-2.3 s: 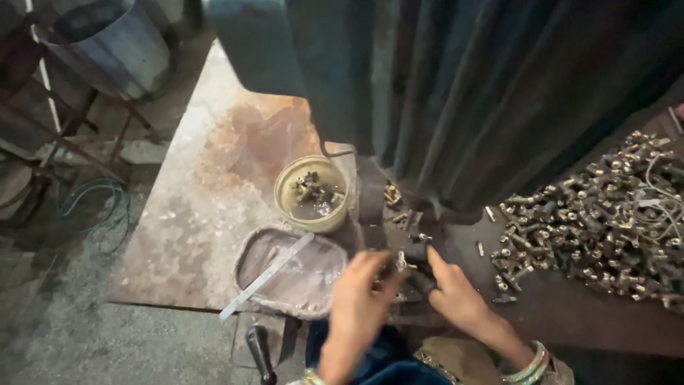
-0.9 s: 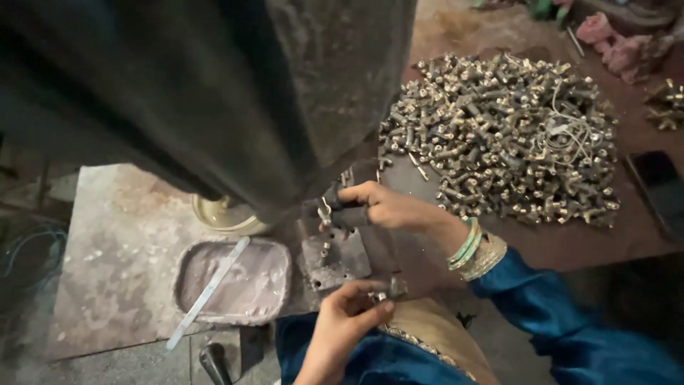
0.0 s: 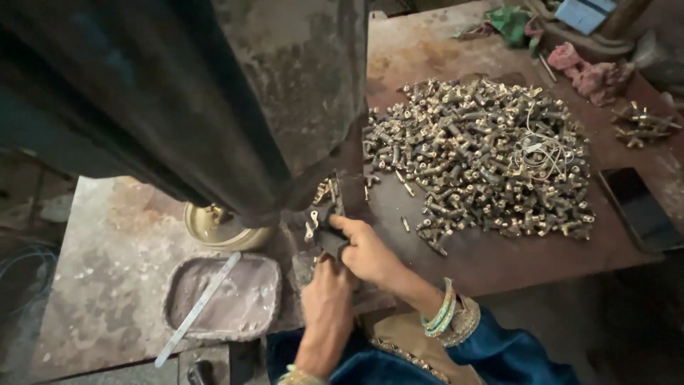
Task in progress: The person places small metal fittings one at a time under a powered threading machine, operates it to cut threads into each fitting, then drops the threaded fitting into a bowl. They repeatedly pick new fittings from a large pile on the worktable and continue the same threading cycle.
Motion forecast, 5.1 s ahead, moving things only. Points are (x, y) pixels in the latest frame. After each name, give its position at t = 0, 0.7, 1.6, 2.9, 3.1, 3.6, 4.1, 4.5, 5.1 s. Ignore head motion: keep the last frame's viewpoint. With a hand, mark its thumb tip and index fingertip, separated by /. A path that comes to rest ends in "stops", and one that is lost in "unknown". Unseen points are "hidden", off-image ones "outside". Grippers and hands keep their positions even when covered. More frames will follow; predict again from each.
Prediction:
black-handled metal tool: (326, 233) (340, 234) (333, 240) (332, 241) (332, 241) (335, 243) (352, 252) (343, 270) (342, 245)
dark brass tee fitting: (316, 271) (316, 271) (316, 271) hidden hidden hidden hidden (275, 248) hidden
dark brass tee fitting: (322, 262) (316, 283) stops
thin brass pin: hidden (259, 311) (299, 315) hidden hidden hidden hidden hidden hidden
left hand: (346, 284)/(346, 266) (256, 331)/(261, 311) (304, 323)/(296, 315) (308, 289)/(303, 274) (294, 297)/(288, 284) (300, 300)/(284, 283) (300, 293)/(304, 261) (265, 264)/(250, 243) (312, 257)/(293, 239)
right hand: (335, 246)/(317, 226) (347, 254)/(326, 235) (333, 252)/(317, 232) (338, 256)/(318, 243) (346, 264)/(322, 245) (341, 259)/(320, 246) (362, 268)/(352, 244) (379, 289)/(351, 274) (338, 260)/(325, 240)

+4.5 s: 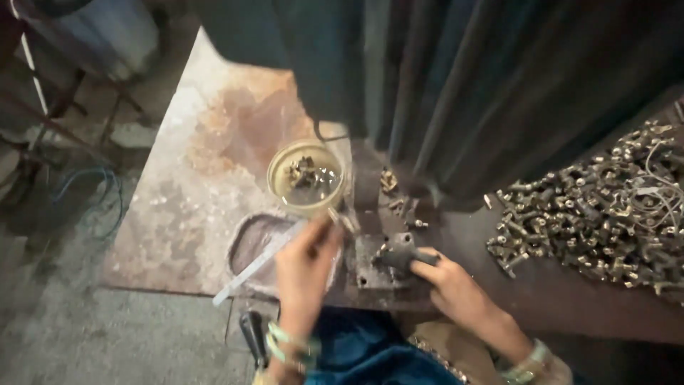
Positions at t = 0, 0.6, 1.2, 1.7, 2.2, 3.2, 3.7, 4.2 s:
black-handled metal tool: (404, 259) (408, 234) (403, 228) (405, 220) (407, 213) (417, 218) (412, 226) (413, 223)
dark brass tee fitting: hidden hidden hidden (442, 245) (419, 270) (389, 269) stops
thin brass pin: hidden hidden hidden hidden hidden hidden (315, 275) (347, 287)
left hand: (341, 236)/(329, 211) (394, 241)/(378, 218) (374, 259)/(368, 239) (442, 254)/(441, 246) (424, 298)/(433, 263) (412, 313)/(412, 303) (316, 289)/(316, 277) (348, 300)/(344, 291)
right hand: (437, 287)/(412, 264) (402, 247)/(392, 225) (417, 237)/(414, 213) (411, 223)/(394, 211) (412, 229)/(389, 215) (422, 244)/(411, 214) (409, 251)/(398, 220) (430, 250)/(422, 218)

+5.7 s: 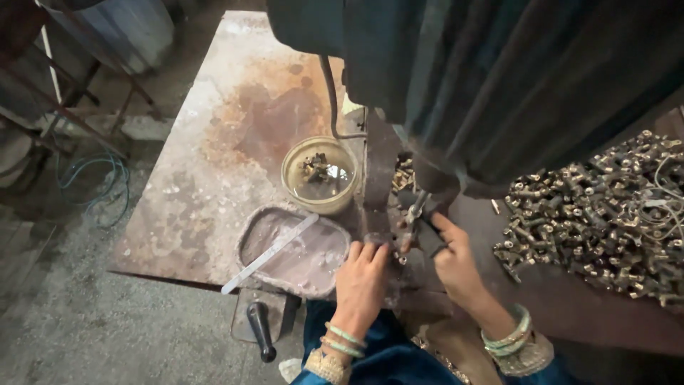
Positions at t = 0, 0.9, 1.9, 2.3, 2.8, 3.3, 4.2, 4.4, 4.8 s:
black-handled metal tool: (421, 220) (422, 226) (412, 263) (420, 231) (431, 236) (416, 221) (420, 214) (427, 208) (393, 218)
dark brass tee fitting: hidden hidden hidden hidden hidden hidden (435, 269) (408, 247) (401, 266)
left hand: (377, 273)/(383, 248) (374, 266)/(363, 243) (331, 200)/(321, 178) (413, 242)/(407, 219) (447, 298)/(454, 273) (513, 272)/(511, 253) (417, 288)/(434, 268) (417, 288)/(432, 265) (466, 228)/(469, 217)
right hand: (421, 238)/(408, 224) (425, 240)/(404, 223) (436, 283)/(412, 272) (420, 243)/(412, 222) (444, 247)/(437, 221) (425, 234)/(409, 211) (418, 221)/(402, 209) (423, 218)/(408, 201) (421, 240)/(412, 207)

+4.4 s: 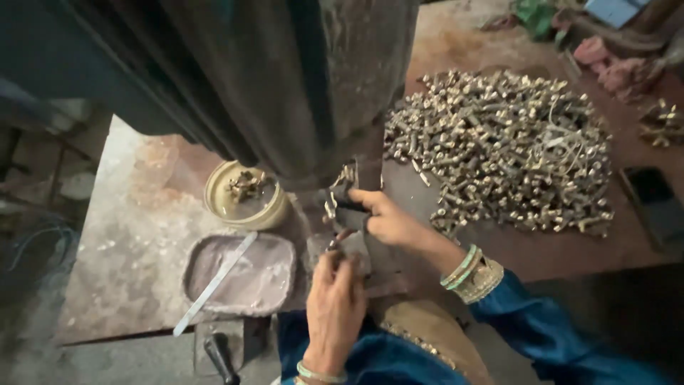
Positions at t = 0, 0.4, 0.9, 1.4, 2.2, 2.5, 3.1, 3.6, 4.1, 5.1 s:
black-handled metal tool: (344, 209) (326, 224) (350, 208) (348, 217) (357, 218) (351, 221) (346, 227) (344, 226) (349, 221) (368, 231)
dark brass tee fitting: (336, 249) (332, 266) stops
thin brass pin: hidden hidden (408, 204) (414, 275) (258, 283) (275, 285) (330, 296) (338, 280) hidden hidden
left hand: (354, 285)/(361, 260) (397, 215)/(397, 204) (405, 213)/(409, 206) (408, 278)/(411, 272) (263, 303)/(268, 289) (272, 302)/(277, 287) (325, 307)/(322, 301) (340, 295)/(335, 286) (328, 283)/(323, 262) (316, 264)/(317, 247)
right hand: (342, 219)/(326, 207) (356, 238)/(341, 209) (371, 230)/(363, 199) (354, 235)/(333, 217) (363, 237)/(345, 212) (353, 236)/(338, 211) (344, 239)/(333, 222) (348, 237)/(328, 220) (356, 237)/(338, 214) (389, 255)/(382, 230)

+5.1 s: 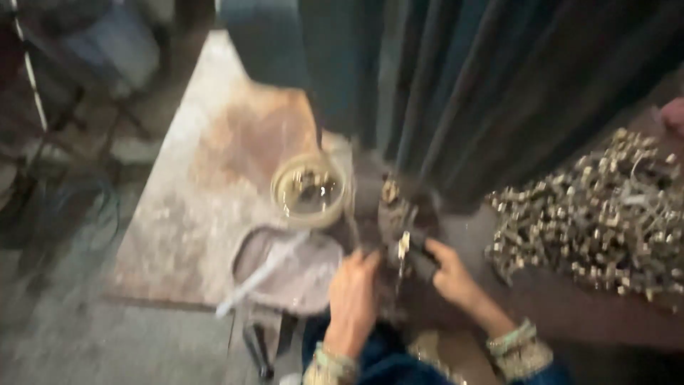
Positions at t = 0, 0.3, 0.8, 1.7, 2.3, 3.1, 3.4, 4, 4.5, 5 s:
black-handled metal tool: (417, 255) (412, 289) (413, 261) (410, 248) (408, 240) (413, 231) (411, 228) (411, 239) stops
dark brass tee fitting: hidden hidden hidden hidden hidden (457, 307) (407, 279) (396, 292) stops
thin brass pin: hidden hidden hidden hidden hidden hidden hidden hidden (316, 291) (344, 302)
left hand: (373, 281)/(377, 265) (357, 276)/(358, 251) (403, 275)/(396, 250) (401, 250)/(397, 231) (497, 304)/(499, 287) (441, 318)/(447, 297) (400, 306)/(415, 279) (451, 341)/(458, 330) (314, 309)/(319, 296) (339, 316)/(338, 309)
right hand: (435, 284)/(431, 256) (445, 314)/(419, 290) (422, 289)/(407, 251) (407, 257)/(400, 239) (409, 251)/(401, 235) (409, 241)/(390, 237) (417, 238)/(401, 224) (410, 250)/(394, 234) (411, 262)/(398, 235) (431, 273)/(422, 239)

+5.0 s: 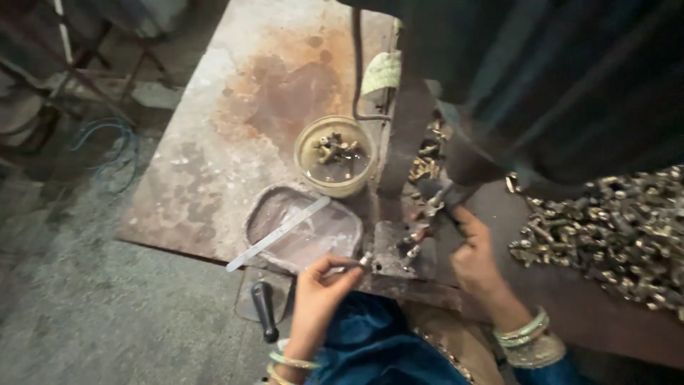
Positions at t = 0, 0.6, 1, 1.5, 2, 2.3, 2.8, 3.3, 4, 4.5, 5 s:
black-handled metal tool: (444, 212) (444, 213) (444, 207) (444, 212) (441, 225) (434, 228) (432, 248) (432, 242) (429, 213) (426, 203) (441, 206)
dark brass tee fitting: (403, 245) hidden hidden hidden hidden hidden (392, 213) hidden hidden hidden hidden
thin brass pin: (363, 261) (405, 267) hidden hidden hidden hidden hidden hidden hidden hidden hidden
left hand: (357, 274)/(356, 266) (408, 279)/(401, 271) (405, 250)/(410, 232) (399, 272)/(393, 254) (405, 252)/(394, 224) (422, 246)/(433, 221) (381, 223)/(381, 203) (428, 250)/(422, 226) (473, 289)/(476, 281) (498, 284)/(488, 267) (460, 281)/(466, 249)
right hand: (457, 245)/(454, 209) (439, 221)/(427, 202) (440, 224)/(427, 199) (442, 225)/(428, 206) (457, 247)/(439, 212) (447, 246)/(434, 216) (464, 285)/(444, 257) (442, 256)/(440, 219) (445, 234)/(446, 203) (437, 224)/(431, 193) (448, 213)/(431, 194)

